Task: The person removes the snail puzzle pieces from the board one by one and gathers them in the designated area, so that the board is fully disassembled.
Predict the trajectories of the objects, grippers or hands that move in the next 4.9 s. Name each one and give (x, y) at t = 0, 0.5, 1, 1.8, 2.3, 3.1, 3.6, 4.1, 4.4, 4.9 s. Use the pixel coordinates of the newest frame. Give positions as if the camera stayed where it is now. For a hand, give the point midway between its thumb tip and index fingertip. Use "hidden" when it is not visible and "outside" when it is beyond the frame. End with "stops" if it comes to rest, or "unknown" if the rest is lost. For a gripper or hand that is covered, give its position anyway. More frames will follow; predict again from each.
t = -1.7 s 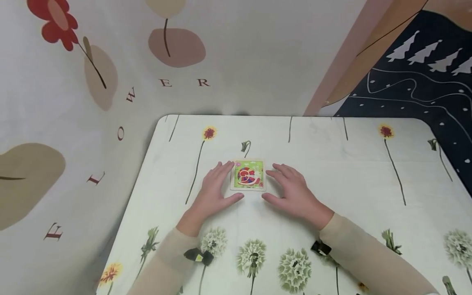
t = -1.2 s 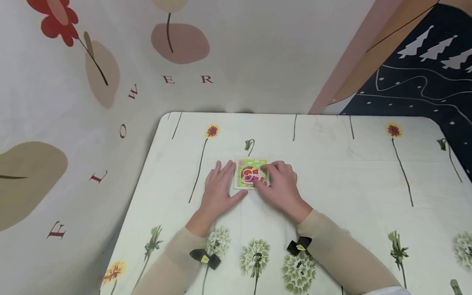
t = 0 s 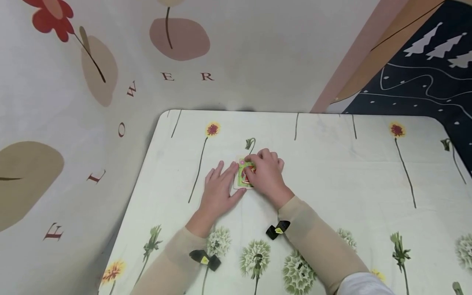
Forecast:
green puzzle piece with pink flower: (243, 162) (243, 162) (243, 162) (243, 161) (243, 160) (252, 158) (272, 159) (285, 159) (291, 160) (292, 161)
right hand: (239, 164) (239, 164) (239, 163) (238, 162) (239, 160) (247, 157) (266, 157) (280, 157) (285, 158) (288, 159)

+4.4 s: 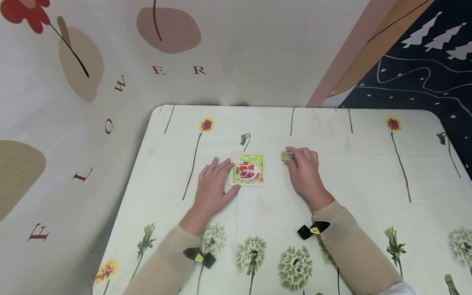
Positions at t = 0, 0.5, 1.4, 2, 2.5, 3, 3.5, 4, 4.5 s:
right hand: (281, 154) (283, 155) (285, 156) (287, 156) (283, 157) (257, 164) (244, 165) (241, 161) (241, 161)

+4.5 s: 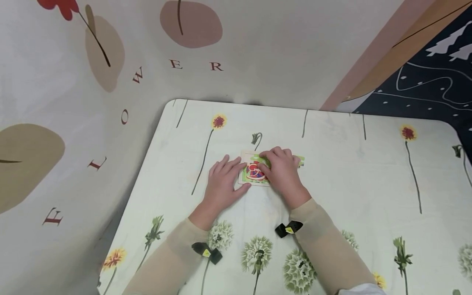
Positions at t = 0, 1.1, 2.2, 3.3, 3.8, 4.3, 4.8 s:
green puzzle edge piece: (258, 158) (258, 158) (258, 158) (268, 158) (290, 158) (312, 160) (312, 162)
right hand: (253, 160) (253, 160) (252, 159) (264, 158) (286, 157) (308, 160) (309, 162)

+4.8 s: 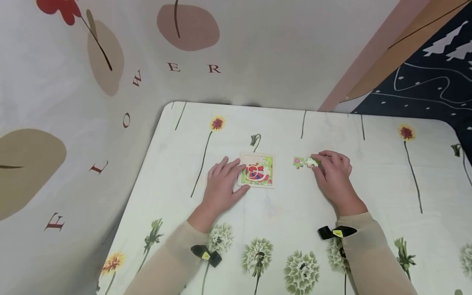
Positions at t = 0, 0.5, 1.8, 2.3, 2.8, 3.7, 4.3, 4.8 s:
right hand: (307, 162) (308, 162) (281, 163) (262, 163) stops

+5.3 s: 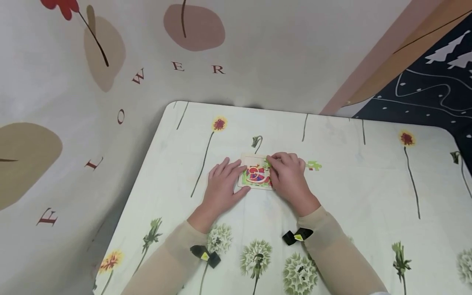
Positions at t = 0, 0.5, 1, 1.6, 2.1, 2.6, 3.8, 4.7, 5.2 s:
green puzzle corner piece: (267, 164) (268, 165) (282, 163) (315, 164) (328, 166) stops
right hand: (261, 163) (264, 163) (279, 162) (312, 162) (326, 164) (328, 163) (283, 168) (243, 169) (244, 170)

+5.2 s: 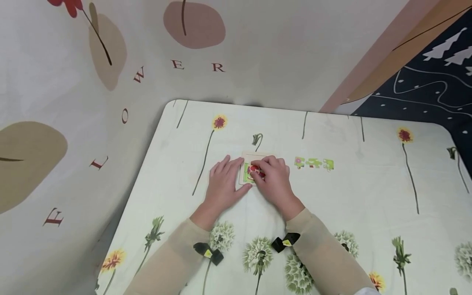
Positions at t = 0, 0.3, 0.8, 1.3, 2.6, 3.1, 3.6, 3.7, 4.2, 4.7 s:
red and green puzzle piece: (251, 168) (251, 168) (251, 168) (251, 168) (278, 167) (295, 172) (302, 173) stops
right hand: (245, 168) (245, 168) (244, 168) (244, 168) (272, 168) (290, 172) (297, 174) stops

